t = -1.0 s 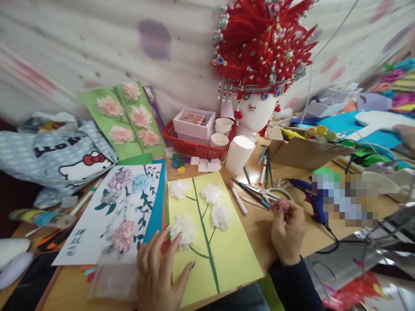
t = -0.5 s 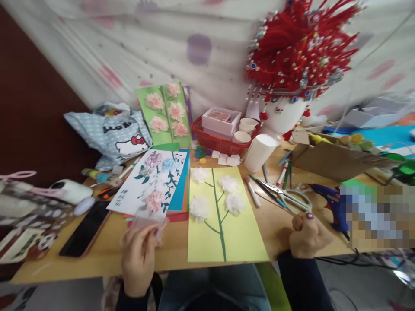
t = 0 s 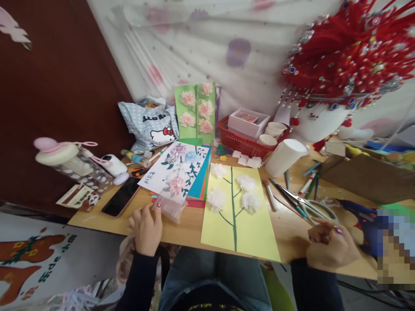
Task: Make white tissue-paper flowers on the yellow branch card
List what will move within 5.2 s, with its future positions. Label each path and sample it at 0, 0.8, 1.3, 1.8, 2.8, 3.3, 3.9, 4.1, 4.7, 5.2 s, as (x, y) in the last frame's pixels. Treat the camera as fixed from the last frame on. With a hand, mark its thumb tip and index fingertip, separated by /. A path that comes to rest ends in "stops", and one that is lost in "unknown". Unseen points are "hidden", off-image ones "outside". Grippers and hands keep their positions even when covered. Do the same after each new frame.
clear plastic bag: (171, 208) (170, 209) (184, 194) (236, 220) (243, 220) (246, 217) (251, 216) (252, 217) (252, 223) (263, 219)
pink lip gloss tube: hidden (337, 239) (296, 250) hidden hidden hidden hidden hidden hidden hidden
left hand: (157, 207)/(153, 207) (155, 204)/(147, 199) (177, 210)/(163, 204) (225, 229)/(220, 218) (242, 229)/(241, 235) (240, 221)/(241, 229) (238, 212)/(241, 215) (238, 214)/(242, 207) (241, 214)/(246, 220) (239, 204)/(233, 212)
right hand: (327, 228)/(316, 224) (321, 218)/(316, 224) (264, 227)/(264, 243) (236, 230)/(229, 242) (243, 221)/(237, 241) (248, 219)/(249, 246) (256, 224)/(250, 248) (259, 225)/(251, 246) (247, 238)/(248, 254) (277, 219)/(262, 221)

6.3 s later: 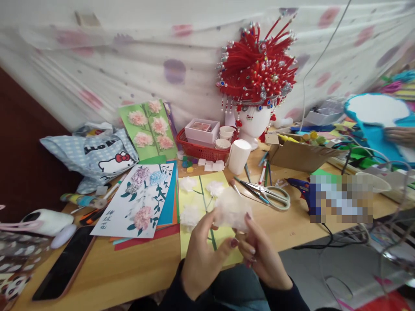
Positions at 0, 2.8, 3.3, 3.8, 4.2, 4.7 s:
clear plastic bag: (233, 211) hidden (157, 246) (91, 258) (101, 256) (101, 256)

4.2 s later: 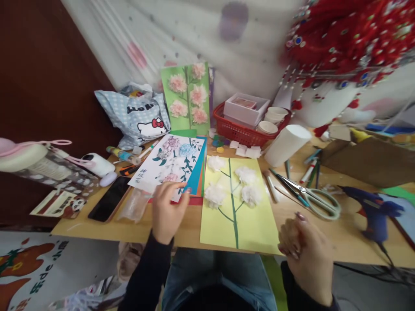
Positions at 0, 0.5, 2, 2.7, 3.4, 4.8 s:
small translucent plastic sheet: (228, 186) (230, 184) hidden hidden (235, 219) (235, 219)
pink lip gloss tube: hidden hidden (244, 220) (231, 224) (223, 219) (223, 216)
lip gloss cap with applicator wand: hidden hidden (261, 224) (249, 225) (248, 218) (254, 216)
left hand: (184, 190)/(183, 185) (221, 179)/(221, 171) (230, 212)/(231, 227) (222, 211)/(215, 241) (214, 205)/(213, 237) (229, 225)/(230, 205)
right hand: (293, 216)/(298, 243) (268, 231)/(277, 231) (261, 224)/(258, 226) (247, 227)/(243, 220) (248, 220)/(247, 216) (251, 213)/(253, 216)

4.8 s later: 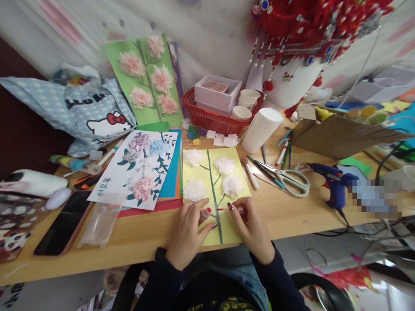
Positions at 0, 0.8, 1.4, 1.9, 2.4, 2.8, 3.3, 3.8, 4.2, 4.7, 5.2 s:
pink lip gloss tube: (204, 215) (203, 215) (204, 214) (204, 215) (204, 214) (205, 215) (207, 217) (208, 224) (212, 221) (213, 220) (210, 214)
lip gloss cap with applicator wand: (235, 209) (232, 211) (230, 213) (234, 214) (232, 213) (236, 210) (232, 214) (216, 224) (222, 219) (220, 217) (219, 213)
left hand: (211, 222)/(210, 203) (210, 221)/(210, 205) (210, 221)/(210, 205) (211, 221)/(210, 205) (211, 221)/(209, 206) (212, 222)/(209, 210) (209, 217)/(206, 220) (209, 220)/(210, 225) (214, 224)/(214, 216) (212, 224)/(217, 214) (209, 219)/(211, 208)
right hand: (231, 207)/(234, 209) (226, 207)/(234, 215) (229, 213)/(233, 219) (235, 215)/(235, 216) (230, 206)/(240, 218) (236, 203)/(242, 213) (229, 216)/(231, 213) (214, 230)/(215, 225) (225, 213)/(220, 205) (221, 210)/(213, 203) (217, 211)/(211, 205)

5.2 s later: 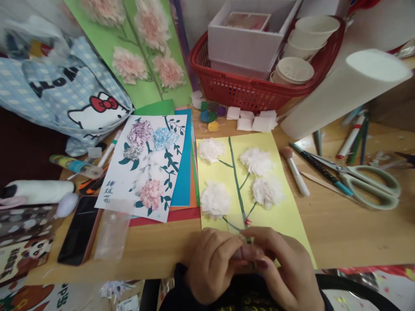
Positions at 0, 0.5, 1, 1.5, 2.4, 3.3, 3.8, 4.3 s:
pink lip gloss tube: (243, 252) (234, 247) (237, 260) (222, 255) (232, 237) stops
lip gloss cap with applicator wand: (258, 253) (255, 245) (257, 259) (316, 261) (272, 241) (282, 244) (274, 232) (278, 233)
left hand: (242, 261)/(244, 241) (242, 254)/(238, 235) (252, 288)/(238, 260) (246, 263)/(227, 263) (241, 243)/(237, 229) (241, 244)/(237, 234) (241, 244)/(238, 232) (240, 244)/(237, 237)
right hand: (256, 251)/(243, 235) (256, 245)/(255, 238) (257, 259)/(257, 256) (329, 272)/(319, 257) (293, 259)/(266, 246) (295, 253)/(288, 242) (274, 233)/(281, 238) (284, 233)/(283, 234)

